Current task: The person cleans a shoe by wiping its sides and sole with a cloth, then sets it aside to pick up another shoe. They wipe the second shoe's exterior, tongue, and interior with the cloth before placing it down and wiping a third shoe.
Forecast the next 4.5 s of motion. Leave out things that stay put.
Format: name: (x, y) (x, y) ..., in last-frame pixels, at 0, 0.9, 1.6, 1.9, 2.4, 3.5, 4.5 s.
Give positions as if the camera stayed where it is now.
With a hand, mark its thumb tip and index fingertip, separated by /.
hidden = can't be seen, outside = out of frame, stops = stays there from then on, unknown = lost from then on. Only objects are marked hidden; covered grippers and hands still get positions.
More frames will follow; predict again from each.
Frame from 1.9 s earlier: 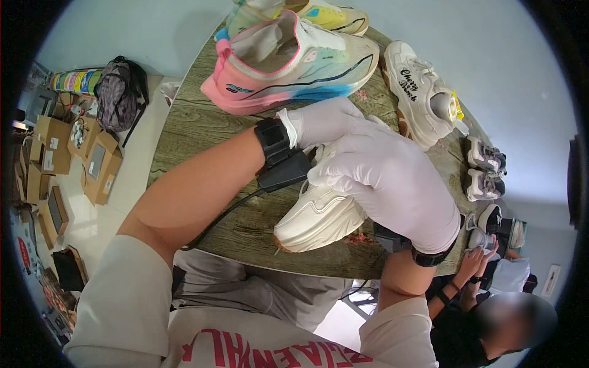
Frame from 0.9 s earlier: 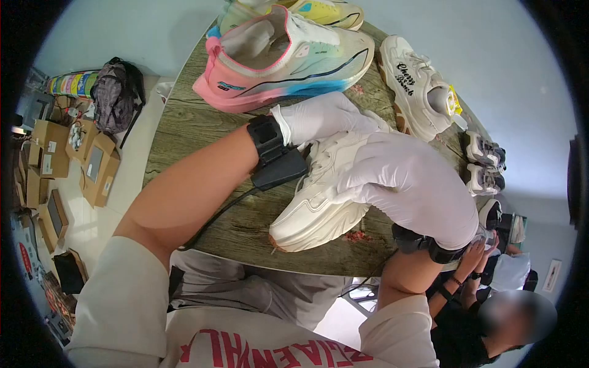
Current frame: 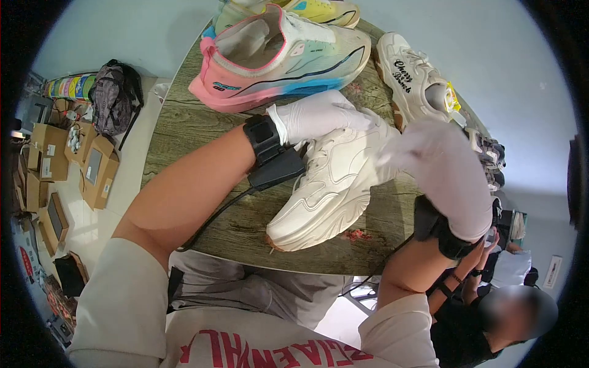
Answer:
white wiping cloth: (384, 161) (335, 162) (365, 146) (356, 145) (352, 144) (355, 133) (352, 139)
left hand: (370, 124)/(356, 142) (363, 114)/(376, 122) (361, 119)/(369, 131) (355, 120)/(350, 129) (354, 118)/(353, 133) (361, 82)/(360, 110) (359, 88)/(357, 109)
right hand: (391, 165)/(380, 163) (360, 153)/(352, 144) (376, 128)/(374, 122) (371, 130)/(372, 123) (360, 133)/(366, 118) (365, 126)/(366, 116) (361, 134)/(370, 128)

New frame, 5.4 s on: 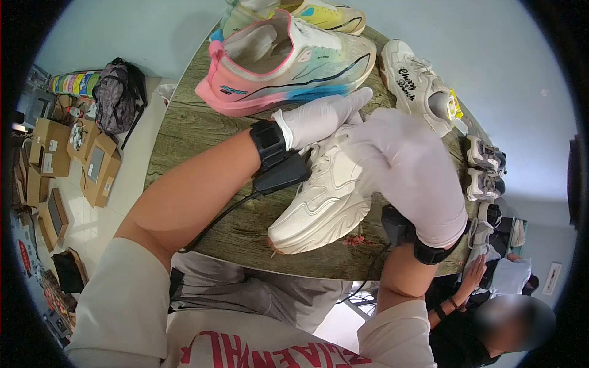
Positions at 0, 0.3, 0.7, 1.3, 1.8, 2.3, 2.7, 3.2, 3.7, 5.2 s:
white wiping cloth: (351, 147) (360, 141) (355, 143) (366, 140) (359, 138) (396, 149) (388, 147) (382, 142) (403, 145) (404, 140)
left hand: (367, 91)/(358, 131) (367, 95)/(365, 110) (364, 97)/(366, 111) (367, 92)/(363, 127) (363, 87)/(372, 106) (368, 91)/(364, 137) (372, 103)/(367, 140) (372, 100)/(376, 130) (373, 102)/(365, 138) (370, 135)/(359, 147)
right hand: (367, 146)/(366, 138) (379, 137)/(379, 127) (366, 141)/(371, 135) (374, 135)/(381, 128) (366, 134)/(372, 124) (400, 130)/(406, 128) (389, 131)/(396, 131) (381, 126)/(385, 122) (408, 130)/(411, 127) (405, 133)/(403, 131)

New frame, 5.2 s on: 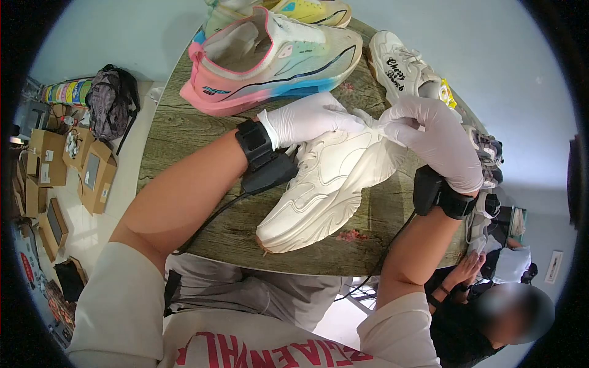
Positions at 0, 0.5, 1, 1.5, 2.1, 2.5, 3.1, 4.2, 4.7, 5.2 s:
white wiping cloth: (393, 132) (380, 120) (370, 106) (380, 107) (396, 129) (400, 137) (400, 147) (400, 146) (401, 142) (398, 148)
left hand: (358, 128)/(348, 141) (362, 135)/(358, 128) (359, 136)/(355, 128) (357, 135)/(351, 141) (354, 134)/(350, 139) (358, 131)/(349, 140) (360, 128)/(346, 138) (354, 135)/(347, 126) (359, 127)/(344, 140) (360, 129)/(348, 141)
right hand: (394, 124)/(392, 123) (383, 112)/(379, 110) (382, 102)/(380, 98) (386, 110)/(383, 107) (404, 127)/(405, 127) (408, 136)/(406, 131) (409, 146)/(406, 142) (412, 138)/(408, 133) (410, 131)/(409, 131) (411, 141)/(405, 135)

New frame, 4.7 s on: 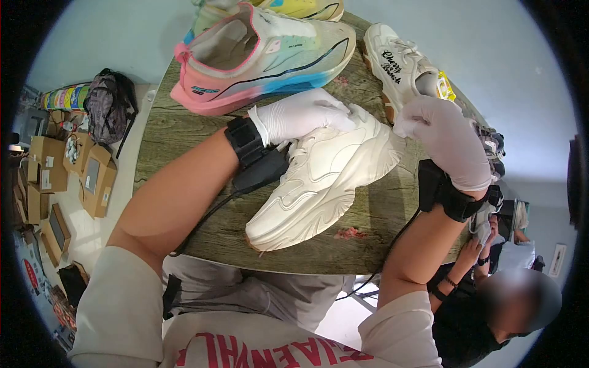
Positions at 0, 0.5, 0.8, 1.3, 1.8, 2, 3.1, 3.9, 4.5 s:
chunky white sneaker: (321, 181) (320, 182) (321, 182) (321, 182) (322, 182) (321, 183) (320, 182) (310, 175) (321, 165)
white wiping cloth: (399, 135) (395, 142) (387, 150) (379, 154) (371, 153) (368, 154) (338, 173) hidden hidden
left hand: (354, 122)/(339, 135) (355, 124)/(344, 137) (352, 122)/(342, 135) (351, 128)/(343, 128) (349, 119)/(332, 135) (351, 120)/(334, 135) (342, 126)/(344, 129) (345, 134)/(348, 130) (349, 127)/(342, 134)
right hand: (408, 123)/(407, 124) (409, 134)/(402, 129) (401, 136)/(395, 132) (393, 150)/(390, 151) (388, 141)/(388, 135) (387, 144)/(388, 140) (353, 170)/(352, 171) (315, 224)/(298, 212) (286, 253)/(269, 245)

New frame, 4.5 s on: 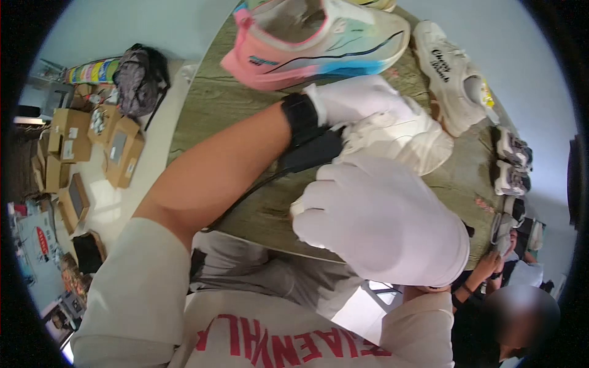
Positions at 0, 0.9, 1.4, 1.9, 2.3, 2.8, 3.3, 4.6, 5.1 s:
chunky white sneaker: (370, 153) (367, 171) (360, 166) (371, 159) (375, 155) (370, 171) (373, 159) (376, 162) (376, 171)
white wiping cloth: hidden (376, 208) (350, 220) (362, 212) (371, 206) (382, 199) hidden hidden hidden
right hand: (335, 238)/(319, 228) (399, 211)/(390, 205) (376, 224)/(368, 216) (325, 242)/(322, 237) (358, 233)/(346, 225) (413, 204)/(398, 198) (347, 236)/(336, 224) (353, 245)/(335, 231) (338, 256)/(326, 248)

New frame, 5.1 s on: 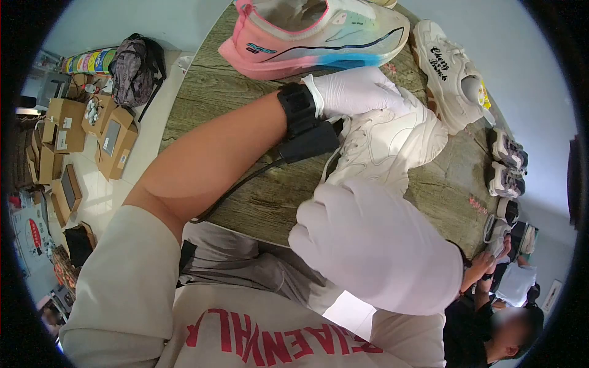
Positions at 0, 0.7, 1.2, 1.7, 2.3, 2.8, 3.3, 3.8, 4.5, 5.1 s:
chunky white sneaker: (372, 166) (370, 160) (366, 165) stops
white wiping cloth: hidden hidden (339, 230) (370, 199) (343, 222) (335, 220) (392, 183) (410, 155) (380, 190) (437, 135)
left hand: (403, 109)/(391, 119) (406, 109)/(394, 117) (406, 108)/(392, 115) (401, 109)/(389, 119) (405, 109)/(389, 116) (405, 107)/(387, 116) (399, 109)/(387, 117) (404, 106)/(385, 116) (402, 107)/(377, 113) (395, 107)/(389, 114)
right hand: (332, 250)/(320, 241) (355, 244)/(344, 232) (376, 233)/(358, 232) (396, 203)/(388, 194) (375, 228)/(365, 220) (364, 242)/(357, 237) (420, 196)/(414, 187) (434, 165)/(439, 161) (402, 191)/(399, 185) (455, 133)/(459, 125)

